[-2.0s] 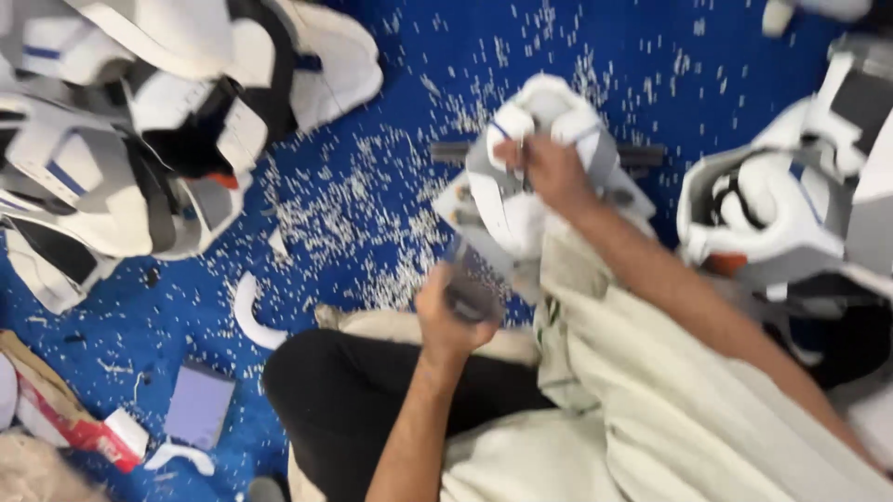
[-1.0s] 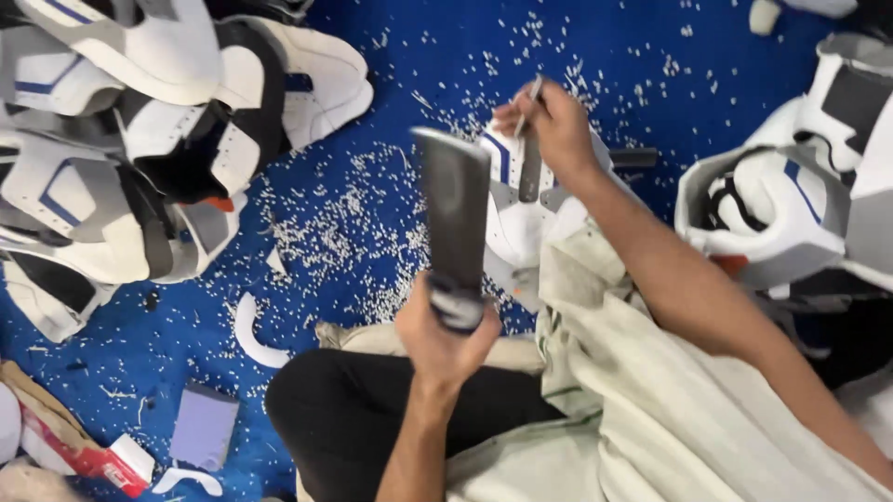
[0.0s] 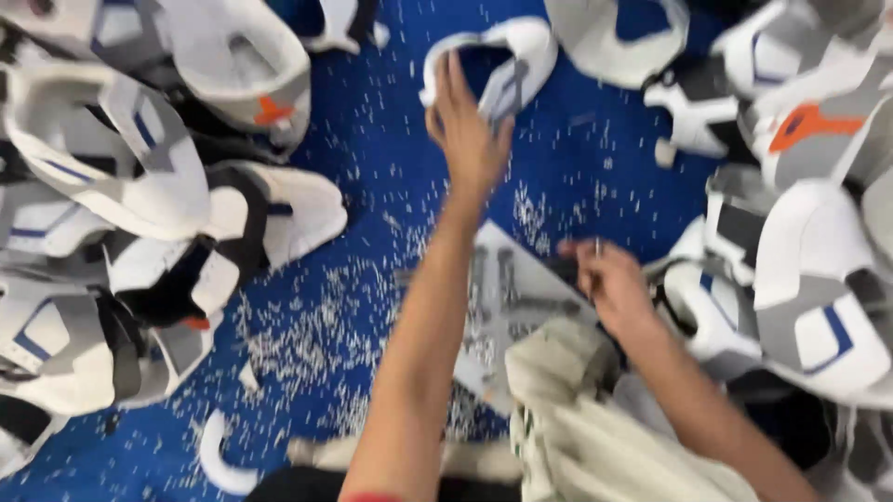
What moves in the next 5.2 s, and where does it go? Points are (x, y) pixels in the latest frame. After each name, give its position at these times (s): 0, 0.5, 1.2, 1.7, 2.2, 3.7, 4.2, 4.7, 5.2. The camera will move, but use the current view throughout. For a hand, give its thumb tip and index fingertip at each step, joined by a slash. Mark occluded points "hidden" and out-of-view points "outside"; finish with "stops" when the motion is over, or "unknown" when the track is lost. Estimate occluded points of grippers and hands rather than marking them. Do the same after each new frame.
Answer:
flat metal striking bar with cloth-wrapped handle: (426, 403) (426, 403) (426, 403) (432, 407) (409, 380) (424, 499) (454, 402) (471, 346) outside
thin metal hole punch: (597, 254) (534, 238) (517, 253) (507, 262) (498, 268) (508, 248) (509, 257) (502, 269) (508, 236)
white and grey shoe upper with blue stripes: (495, 70) (461, 259) (494, 264) (495, 270) (494, 255) (498, 257) (498, 269) (496, 271) (488, 269)
left hand: (508, 113)/(451, 60) (448, 267)/(421, 232) (494, 348)/(497, 314) (454, 452)/(408, 400) (458, 490)/(391, 409) (479, 415)/(445, 404) (477, 386)/(457, 380) (491, 377)/(457, 353) (473, 394)/(439, 389)
right hand: (585, 259)/(579, 254) (513, 245)/(511, 212) (543, 327)/(510, 291) (496, 270)/(497, 269) (493, 277)/(493, 279) (496, 249)/(495, 254) (506, 250)/(503, 262) (505, 255)/(491, 253) (499, 233)/(496, 239)

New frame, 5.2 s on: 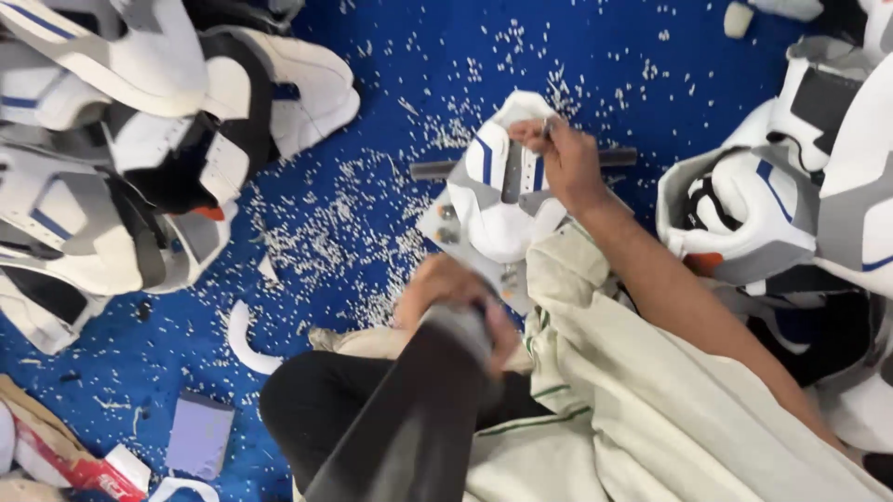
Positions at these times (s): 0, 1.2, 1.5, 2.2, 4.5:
flat metal striking bar with cloth-wrapped handle: (416, 411) (425, 262) (468, 255) (432, 230) (444, 304)
thin metal hole punch: (544, 132) (513, 136) (498, 174) (506, 97) hidden
white and grey shoe upper with blue stripes: (513, 177) (523, 167) (528, 162) (521, 143) hidden
left hand: (496, 301)/(460, 293) (480, 332)/(436, 308) (481, 301)/(456, 294) (477, 289)/(444, 280) (399, 230)/(409, 217)
right hand: (534, 128)/(530, 137) (513, 126)/(506, 134) (504, 169)/(492, 169) (503, 92)/(497, 98) unknown

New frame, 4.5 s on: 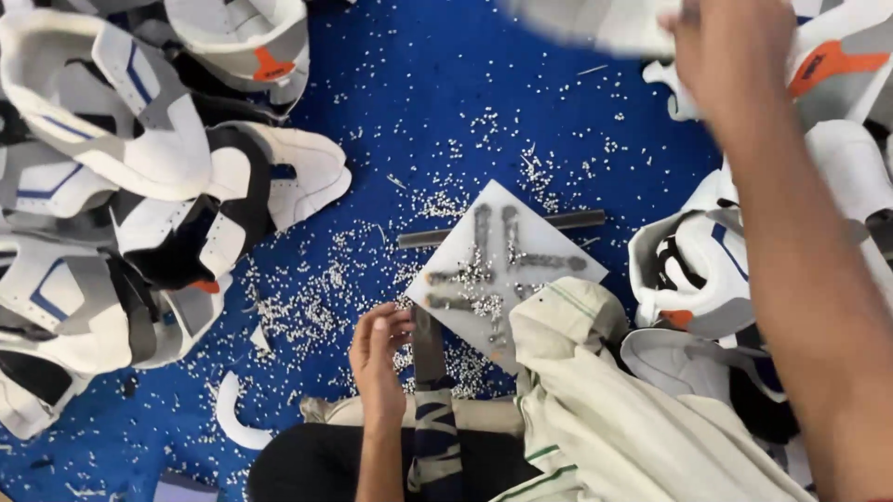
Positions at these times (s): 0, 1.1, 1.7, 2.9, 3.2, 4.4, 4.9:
flat metal striking bar with cloth-wrapped handle: (431, 390) (431, 390) (436, 376) (439, 351) outside (464, 314) (475, 312)
thin metal hole punch: hidden hidden (527, 232) (511, 245) (508, 250) (519, 233) (525, 221)
left hand: (387, 319)/(396, 305) (477, 328)/(493, 302) (474, 424)/(421, 371) (478, 415)/(446, 400) (490, 455)/(447, 435) (492, 371)/(464, 349) (496, 374)/(467, 354)

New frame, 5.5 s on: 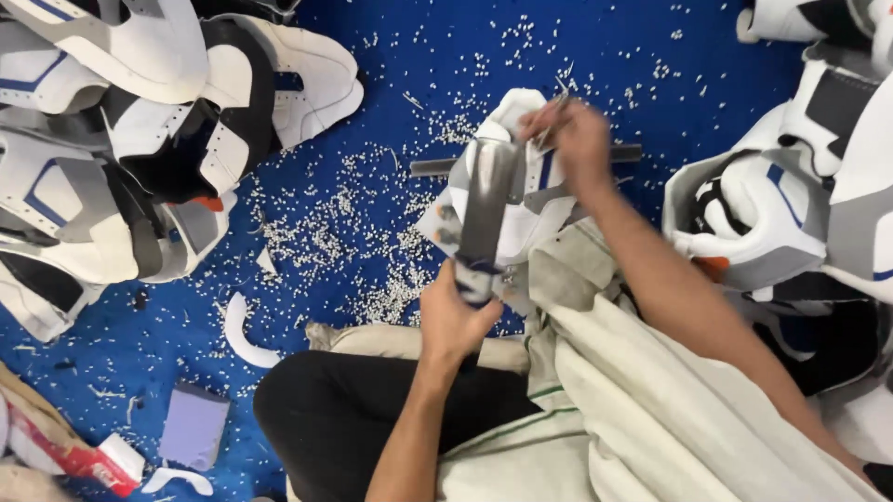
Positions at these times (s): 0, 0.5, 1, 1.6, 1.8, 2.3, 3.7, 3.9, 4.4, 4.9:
flat metal striking bar with cloth-wrapped handle: (484, 223) (344, 476) (435, 254) (463, 238) (401, 306) (434, 306) (431, 274) (427, 307) (418, 316) (418, 316)
thin metal hole punch: (554, 119) (492, 161) (507, 134) (499, 134) (496, 134) (495, 138) (557, 84) hidden hidden hidden
white and grey shoe upper with blue stripes: (519, 174) (511, 169) (512, 171) (518, 164) (509, 161) (505, 170) (512, 167) (505, 167) (349, 1) hidden
black and white shoe upper: (806, 20) (806, 20) (806, 20) (806, 20) (806, 20) (806, 20) (806, 20) (806, 20) outside (418, 197)
left hand: (496, 295)/(468, 267) (448, 426)/(404, 410) (468, 327)/(440, 311) (476, 311)/(447, 286) (477, 328)/(437, 307) (476, 317)/(441, 296) (443, 347)/(414, 325) (429, 340)/(395, 303) (379, 109)/(358, 98) (418, 217)/(391, 191)
right hand: (546, 119)/(535, 120) (484, 170)/(479, 171) (497, 143)/(490, 152) (489, 172)/(482, 161) (491, 130)/(484, 137) (491, 126)/(483, 133) (551, 83)/(542, 83) (576, 107)/(566, 98) (703, 12)/outside (532, 212)/(516, 206)

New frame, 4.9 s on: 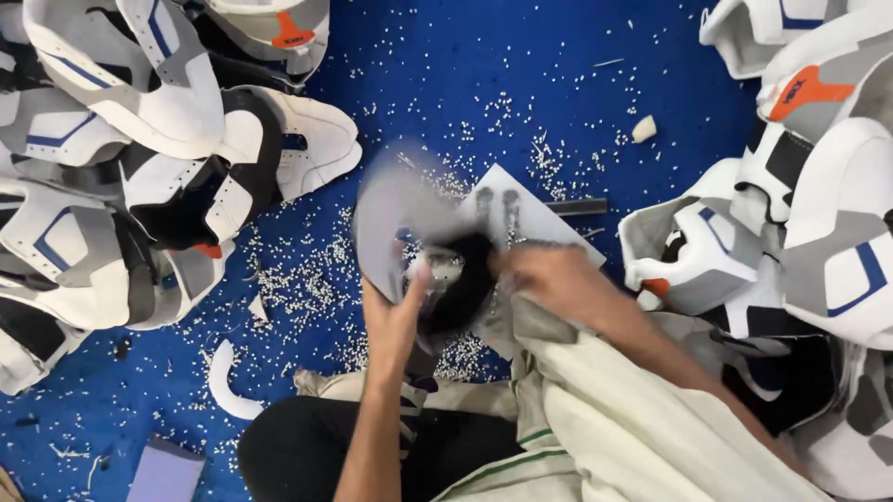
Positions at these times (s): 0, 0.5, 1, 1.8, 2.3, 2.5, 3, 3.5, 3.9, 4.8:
flat metal striking bar with cloth-wrapped handle: (417, 383) (417, 383) (417, 383) (417, 383) (417, 383) (417, 383) (417, 383) (431, 349) (454, 331) (422, 345)
thin metal hole punch: hidden hidden hidden hidden hidden hidden (613, 205) (522, 222) (520, 228) (525, 206)
black and white shoe upper: (426, 251) (507, 136) (500, 220) (496, 220) (510, 233) (511, 233) (511, 229) (508, 225) stops
left hand: (419, 267)/(394, 242) (461, 149)/(474, 109) (472, 299)/(502, 271) (508, 320)/(493, 284) (475, 267)/(443, 239) (470, 264)/(432, 219) (463, 271)/(430, 228) (427, 408)/(402, 347) (469, 416)/(429, 355) (487, 399)/(448, 372)
right hand: (523, 264)/(508, 258) (538, 137)/(532, 107) (545, 286)/(522, 246) (549, 290)/(523, 253) (602, 251)/(589, 232) (615, 233)/(602, 205) (595, 212)/(587, 200) (514, 227)/(511, 227) (519, 234)/(514, 238) (517, 215)/(511, 220)

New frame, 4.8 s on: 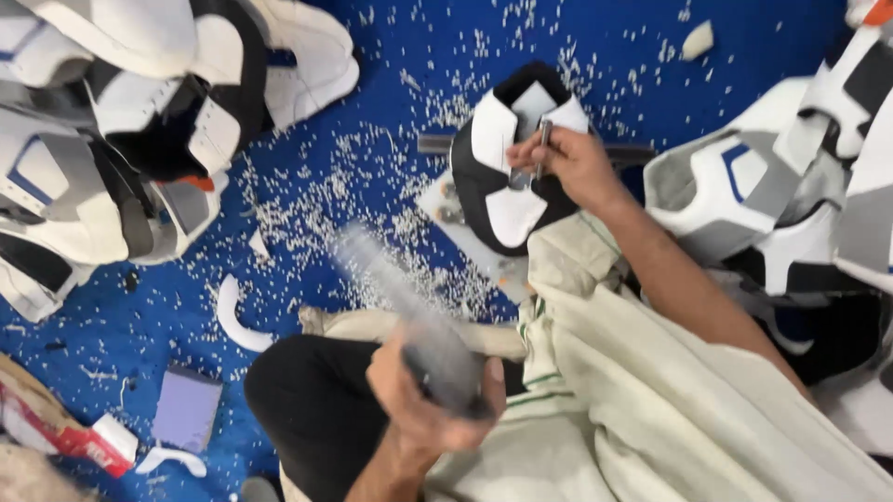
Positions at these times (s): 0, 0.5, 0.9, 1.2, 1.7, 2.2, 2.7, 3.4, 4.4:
flat metal striking bar with cloth-wrapped handle: (416, 321) (474, 226) (495, 233) (435, 367) (452, 386) (442, 449) (430, 254) (454, 244) (383, 440)
thin metal hole punch: (543, 142) (549, 128) (549, 124) (549, 121) (550, 116) (559, 101) (519, 149) (520, 139) (514, 143)
left hand: (494, 363)/(451, 334) (494, 307)/(462, 286) (501, 296)/(472, 272) (490, 294)/(456, 275) (496, 295)/(463, 287) (503, 323)/(456, 292) (472, 304)/(437, 293) (479, 308)/(449, 294) (478, 315)/(445, 303)
right hand: (533, 152)/(526, 159) (539, 135)/(534, 144) (544, 168)/(529, 157) (537, 122)/(529, 126) (539, 124)/(535, 128) (552, 106)/(545, 114) (522, 135)/(519, 132) (511, 151)/(504, 150) (504, 139)/(500, 144)

